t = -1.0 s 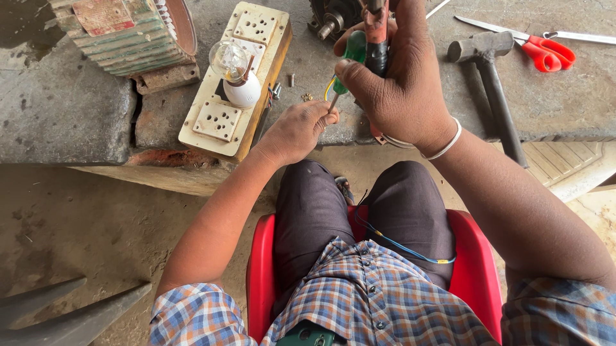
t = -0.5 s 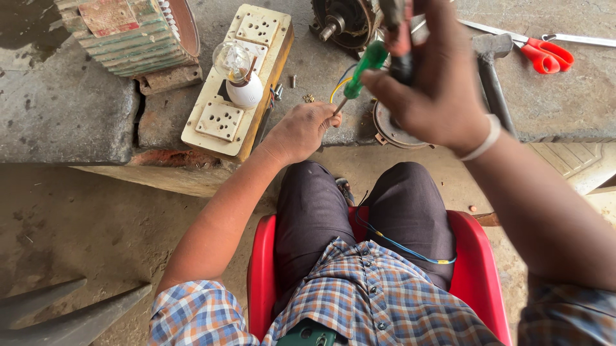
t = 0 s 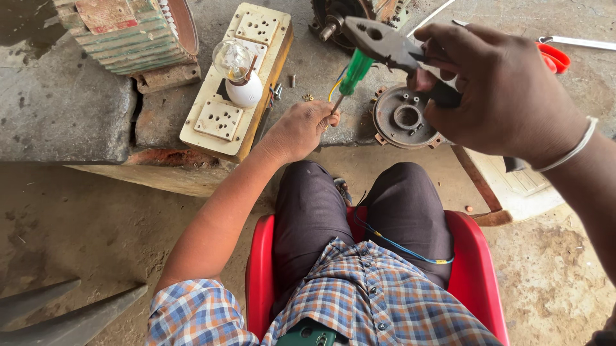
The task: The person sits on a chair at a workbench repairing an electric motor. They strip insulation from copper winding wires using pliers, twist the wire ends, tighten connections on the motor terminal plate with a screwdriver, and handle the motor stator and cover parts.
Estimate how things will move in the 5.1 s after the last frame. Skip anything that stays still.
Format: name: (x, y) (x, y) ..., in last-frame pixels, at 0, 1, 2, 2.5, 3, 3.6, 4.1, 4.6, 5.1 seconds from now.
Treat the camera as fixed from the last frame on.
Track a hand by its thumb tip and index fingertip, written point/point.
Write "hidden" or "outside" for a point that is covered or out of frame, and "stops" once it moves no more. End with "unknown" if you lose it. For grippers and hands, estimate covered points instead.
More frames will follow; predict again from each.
pliers with red and black handles: (414, 65) (434, 47) (417, 49) (409, 63) (425, 49) (442, 46) (433, 53) (424, 58) (413, 63)
green-handled screwdriver: (348, 85) (349, 96) (344, 96) (346, 92) (348, 92) (347, 98) (348, 103) (350, 104) (345, 99)
right hand: (434, 92)/(425, 42) (436, 77)/(440, 18) (425, 89)/(431, 22) (424, 103)/(422, 34) (438, 92)/(441, 37) (452, 81)/(452, 13) (440, 89)/(437, 21) (436, 93)/(431, 22) (430, 103)/(425, 30)

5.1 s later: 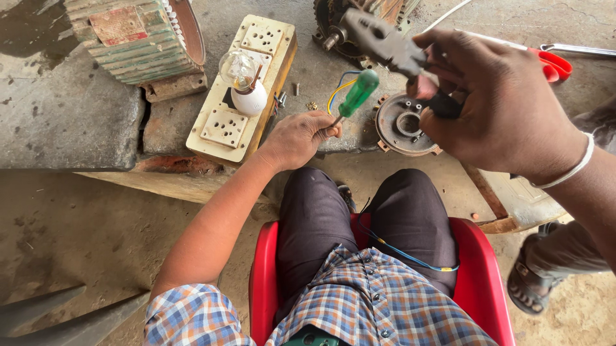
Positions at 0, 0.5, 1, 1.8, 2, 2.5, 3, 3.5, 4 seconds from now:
pliers with red and black handles: (414, 72) (459, 57) (533, 37) (517, 63) (406, 160) (354, 148) (519, 99) (556, 45) (410, 230)
green-handled screwdriver: (348, 107) (351, 103) (322, 95) (315, 140) (315, 140) (315, 140) (417, 119) (427, 68) (427, 68)
brown terminal plate with yellow and blue wires: (330, 131) (331, 130) (317, 132) (338, 184) (337, 174) (300, 190) (312, 217) (326, 201) (342, 191)
left hand: (336, 130)/(338, 131) (336, 129)/(337, 130) (317, 129)/(325, 124) (328, 154)/(339, 160) (327, 152)/(335, 148) (291, 168)/(299, 165) (300, 218)/(291, 181) (322, 214)/(323, 194) (341, 202)/(348, 190)
right hand: (431, 110)/(425, 40) (424, 89)/(438, 28) (504, 83)/(532, 36) (493, 98)/(500, 79) (389, 179)/(395, 138) (349, 171)/(354, 142) (485, 91)/(534, 71) (524, 54)/(544, 37) (411, 265)/(397, 228)

